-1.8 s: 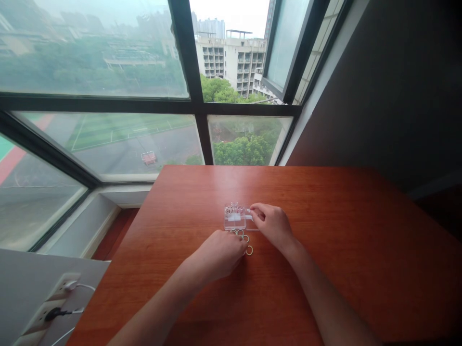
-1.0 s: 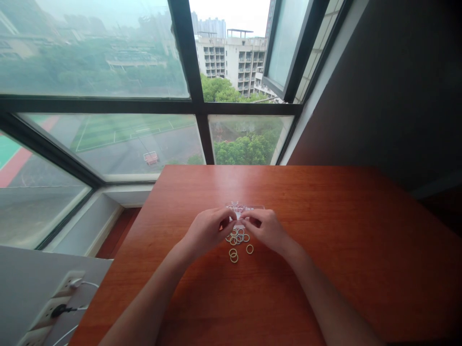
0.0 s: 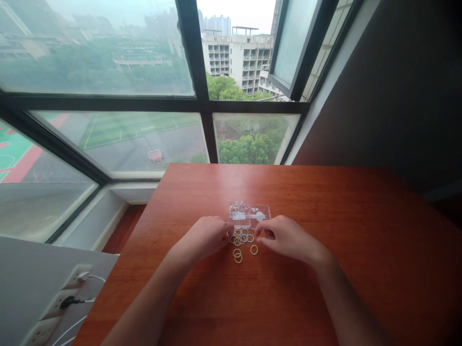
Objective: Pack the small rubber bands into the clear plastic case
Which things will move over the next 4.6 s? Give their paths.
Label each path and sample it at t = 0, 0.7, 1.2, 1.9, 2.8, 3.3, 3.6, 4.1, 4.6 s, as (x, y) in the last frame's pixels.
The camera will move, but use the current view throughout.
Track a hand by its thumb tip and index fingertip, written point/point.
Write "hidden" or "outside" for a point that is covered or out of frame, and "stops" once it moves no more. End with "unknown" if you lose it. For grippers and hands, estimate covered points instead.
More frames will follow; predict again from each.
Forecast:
left hand: (225, 236)/(224, 241) (233, 248)/(234, 246) (234, 243)/(234, 247) (233, 245)/(233, 245) (229, 240)/(230, 243) (239, 226)/(239, 229) (241, 227)/(242, 231) (232, 221)/(233, 224) (229, 220)/(230, 221)
right hand: (262, 238)/(257, 240) (254, 240)/(251, 240) (256, 241)/(253, 243) (259, 231)/(253, 232) (248, 241)/(245, 243) (250, 227)/(247, 229) (249, 226)/(247, 229) (253, 227)/(250, 229) (255, 237)/(251, 240)

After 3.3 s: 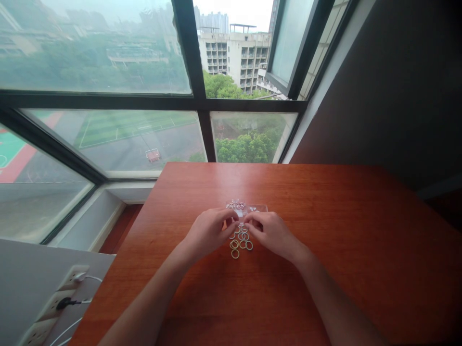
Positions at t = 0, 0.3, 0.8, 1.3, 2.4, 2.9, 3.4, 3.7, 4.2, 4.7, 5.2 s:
left hand: (236, 224)/(236, 227) (238, 226)/(239, 229) (229, 220)/(230, 223) (227, 218)/(228, 219) (239, 224)/(240, 227) (227, 217)/(229, 218) (233, 223)/(239, 223) (235, 224)/(238, 227) (228, 218)/(229, 220) (229, 219)/(232, 221) (236, 225)/(240, 227)
right hand: (247, 226)/(245, 227) (247, 224)/(245, 227) (250, 225)/(247, 227) (252, 236)/(249, 238) (247, 223)/(245, 223) (241, 233)/(242, 237) (244, 228)/(242, 229) (247, 224)/(245, 225) (253, 233)/(249, 236) (251, 234)/(249, 237) (248, 227)/(245, 228)

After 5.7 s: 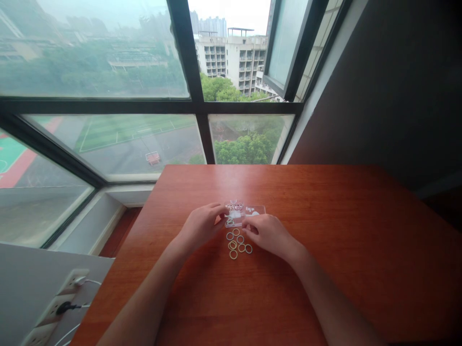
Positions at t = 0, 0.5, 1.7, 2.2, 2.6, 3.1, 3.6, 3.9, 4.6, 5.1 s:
light blue rubber band: (248, 249) (248, 249) (248, 249) (250, 248) (248, 240) (241, 223) (230, 219) hidden hidden hidden
pale blue rubber band: (230, 236) (230, 236) (230, 236) (230, 236) (230, 236) (230, 236) (230, 236) (231, 237) (235, 236) (237, 225)
left hand: (224, 217)/(226, 219) (226, 217)/(228, 220) (224, 218)/(225, 220) (224, 217)/(226, 217) (226, 217)/(229, 216) (236, 226)/(238, 228) (224, 217)/(226, 217) (223, 217)/(225, 217) (225, 217)/(227, 219) (237, 222)/(235, 227)
right hand: (247, 230)/(245, 232) (244, 237)/(244, 239) (253, 243)/(249, 244) (254, 242)/(252, 246) (252, 235)/(251, 238) (247, 225)/(245, 225) (241, 235)/(238, 237) (237, 240)/(235, 243) (240, 239)/(241, 242) (243, 226)/(239, 228)

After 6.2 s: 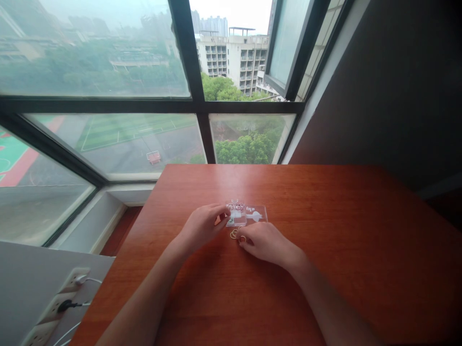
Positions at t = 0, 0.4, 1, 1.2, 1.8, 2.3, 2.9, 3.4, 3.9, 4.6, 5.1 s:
yellow rubber band: (243, 239) (243, 240) (244, 239) (245, 237) (247, 222) hidden hidden hidden hidden hidden hidden
yellow rubber band: (242, 243) (250, 250) stops
yellow rubber band: (234, 235) (233, 234) (236, 227) (234, 217) (235, 216) hidden hidden hidden hidden hidden hidden
yellow rubber band: (236, 233) (235, 233) (234, 234) (234, 234) (234, 234) (234, 234) (234, 234) (236, 229) (234, 223) (231, 215) hidden
left hand: (226, 218)/(228, 221) (231, 234)/(232, 236) (233, 229)/(233, 233) (231, 221)/(232, 223) (233, 219)/(234, 219) (230, 223)/(231, 225) (232, 235)/(231, 240) (231, 236)/(229, 243) (231, 230)/(231, 233) (230, 218)/(231, 221) (246, 252)/(245, 256)
right hand: (244, 241)/(237, 241) (252, 234)/(248, 238) (247, 237)/(247, 239) (249, 234)/(247, 236) (250, 220)/(247, 221) (248, 217)/(246, 217) (246, 233)/(246, 237) (245, 229)/(243, 231) (248, 237)/(246, 239) (248, 221)/(245, 222) (255, 214)/(251, 213)

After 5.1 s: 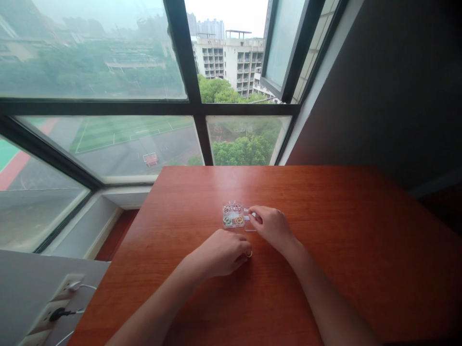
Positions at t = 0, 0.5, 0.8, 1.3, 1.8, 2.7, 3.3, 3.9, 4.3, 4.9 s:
clear plastic case: (235, 217) (235, 217) (235, 217) (235, 217) (237, 215) (241, 218) (242, 220) (242, 220) (252, 215) (293, 200)
yellow rubber band: (248, 253) (238, 220) hidden hidden hidden hidden hidden hidden hidden hidden
left hand: (244, 254)/(243, 258) (237, 225)/(237, 228) (231, 219)/(234, 218) (231, 228)/(229, 198) (230, 229)/(233, 201) (239, 234)/(237, 199) (241, 236)/(236, 199) (240, 237)/(239, 202) stops
right hand: (252, 215)/(248, 214) (253, 217)/(249, 216) (252, 217)/(248, 216) (262, 214)/(269, 219) (257, 210)/(258, 206) (242, 230)/(235, 216) (243, 231)/(234, 224) (243, 233)/(234, 220) (254, 225)/(245, 209) (287, 206)/(298, 189)

